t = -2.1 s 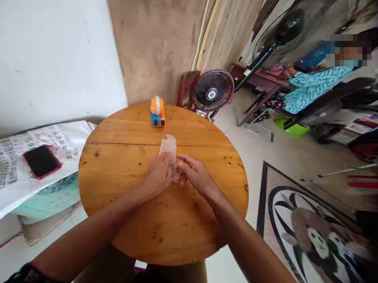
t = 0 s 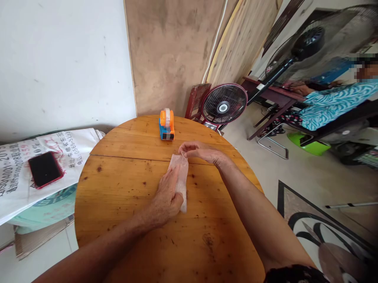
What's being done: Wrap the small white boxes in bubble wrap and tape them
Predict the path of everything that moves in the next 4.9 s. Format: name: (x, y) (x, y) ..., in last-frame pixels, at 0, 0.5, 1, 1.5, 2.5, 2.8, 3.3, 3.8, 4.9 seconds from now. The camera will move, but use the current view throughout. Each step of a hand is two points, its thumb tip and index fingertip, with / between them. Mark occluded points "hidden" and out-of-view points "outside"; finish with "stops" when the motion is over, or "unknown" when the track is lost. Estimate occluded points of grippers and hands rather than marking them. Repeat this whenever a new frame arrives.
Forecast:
pink bubble wrap sheet: (180, 179) (180, 180) (178, 180) (178, 182) (176, 178) (177, 178) (177, 178) (175, 178) (176, 187)
left hand: (179, 195)/(179, 165) (179, 194)/(181, 164) (178, 194)/(184, 182) (179, 195)/(181, 188) (177, 196)/(180, 189) (178, 197)/(181, 186) (178, 197)/(181, 187) (178, 197)/(184, 185) (175, 192)/(164, 168)
right hand: (185, 156)/(182, 155) (178, 157)/(178, 159) (176, 161)/(178, 151) (177, 163)/(182, 162) (173, 158)/(173, 147) (176, 156)/(174, 141) (174, 159)/(178, 139) (173, 158)/(173, 144) (181, 170)/(176, 155)

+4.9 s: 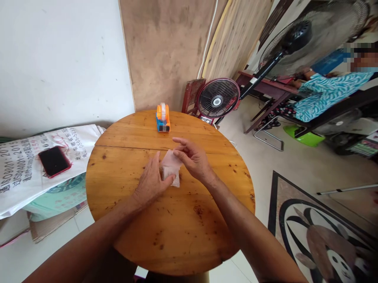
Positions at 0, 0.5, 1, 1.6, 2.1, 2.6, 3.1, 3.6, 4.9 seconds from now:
pink bubble wrap sheet: (171, 167) (172, 178) (170, 176) (175, 172) (174, 168) (175, 172) (174, 174) (177, 183) (174, 181)
small white box with red logo: (170, 174) (172, 180) (169, 178) (175, 176) (174, 171) (175, 175) (174, 177) (177, 185) (174, 181)
left hand: (171, 174)/(161, 154) (171, 174)/(174, 171) (162, 190)/(168, 163) (172, 178)/(175, 173) (176, 165)/(172, 169) (179, 175)/(181, 163) (177, 176)/(179, 167) (181, 185)/(182, 177) (175, 175)/(175, 171)
right hand: (175, 151)/(170, 140) (179, 172)/(176, 160) (175, 179)/(172, 165) (182, 159)/(181, 151) (176, 175)/(180, 147) (177, 176)/(178, 147) (188, 165)/(185, 151) (185, 165)/(181, 166) (176, 166)/(174, 169)

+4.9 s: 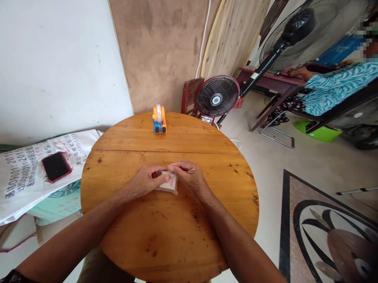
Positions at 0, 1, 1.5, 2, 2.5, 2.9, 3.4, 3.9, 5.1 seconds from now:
right hand: (169, 167)/(167, 171) (168, 175)/(165, 176) (181, 164)/(177, 163) (178, 172)/(170, 169) (180, 171)/(175, 168) (172, 184)/(171, 178) (172, 173)/(170, 176) (174, 164)/(173, 168) (170, 171)/(169, 175)

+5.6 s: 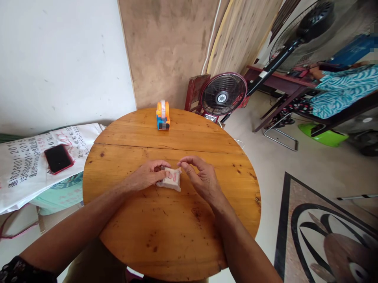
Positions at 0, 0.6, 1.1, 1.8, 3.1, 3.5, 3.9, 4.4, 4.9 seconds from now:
left hand: (171, 173)/(172, 169) (171, 174)/(172, 170) (161, 170)/(166, 162) (168, 173)/(172, 164) (169, 174)/(171, 168) (164, 170)/(168, 163) (165, 170)/(168, 164) (165, 170)/(168, 164) (171, 177)/(171, 162)
right hand: (183, 163)/(179, 164) (184, 167)/(177, 163) (179, 183)/(174, 168) (175, 173)/(173, 176) (183, 163)/(177, 163) (178, 176)/(177, 171) (175, 180)/(174, 175) (175, 171)/(173, 175) (182, 162)/(180, 166)

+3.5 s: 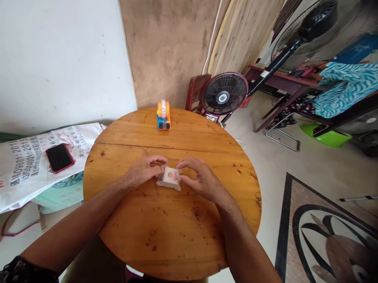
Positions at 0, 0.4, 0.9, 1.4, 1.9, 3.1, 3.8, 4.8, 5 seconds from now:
pink bubble wrap sheet: (169, 178) (169, 178) (169, 178) (173, 178) (176, 172) (179, 171) (177, 169) (175, 165) (176, 164)
small white box with red logo: (171, 176) (169, 175) (169, 176) (174, 179) (176, 173) (187, 181) (177, 175) stops
left hand: (164, 169)/(168, 163) (165, 170)/(168, 164) (165, 170)/(168, 164) (171, 176)/(172, 161) (174, 184)/(173, 156) (172, 166)/(171, 172) (172, 153)/(171, 156) (181, 157)/(169, 135) (176, 152)/(167, 136)
right hand: (178, 175)/(177, 170) (175, 179)/(174, 175) (175, 170)/(173, 174) (182, 161)/(180, 165) (185, 160)/(184, 165) (190, 162)/(189, 167) (183, 173)/(184, 175) (180, 155)/(183, 152) (188, 153)/(186, 157)

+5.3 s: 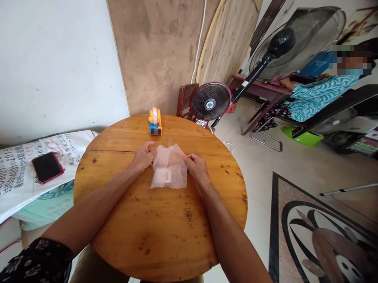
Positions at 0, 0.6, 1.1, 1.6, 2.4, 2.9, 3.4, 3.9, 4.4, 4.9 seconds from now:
pink bubble wrap sheet: (169, 167) (169, 166) (169, 165) (168, 160) (164, 163) (165, 163) (158, 175) (158, 175) (158, 173) (159, 172)
left hand: (158, 152)/(156, 143) (157, 150)/(155, 151) (164, 159)/(161, 157) (148, 148)/(147, 149) (158, 155)/(157, 157) (159, 167)/(152, 174) (159, 176)/(156, 181) (163, 158)/(167, 155) (163, 157)/(168, 155) (163, 156)/(168, 152)
right hand: (186, 158)/(185, 163) (181, 159)/(181, 160) (177, 153)/(177, 158) (188, 159)/(188, 163) (186, 160)/(187, 161) (186, 160)/(186, 162) (186, 159)/(186, 162) (188, 160)/(189, 162) (183, 167)/(185, 176) (179, 161)/(176, 154)

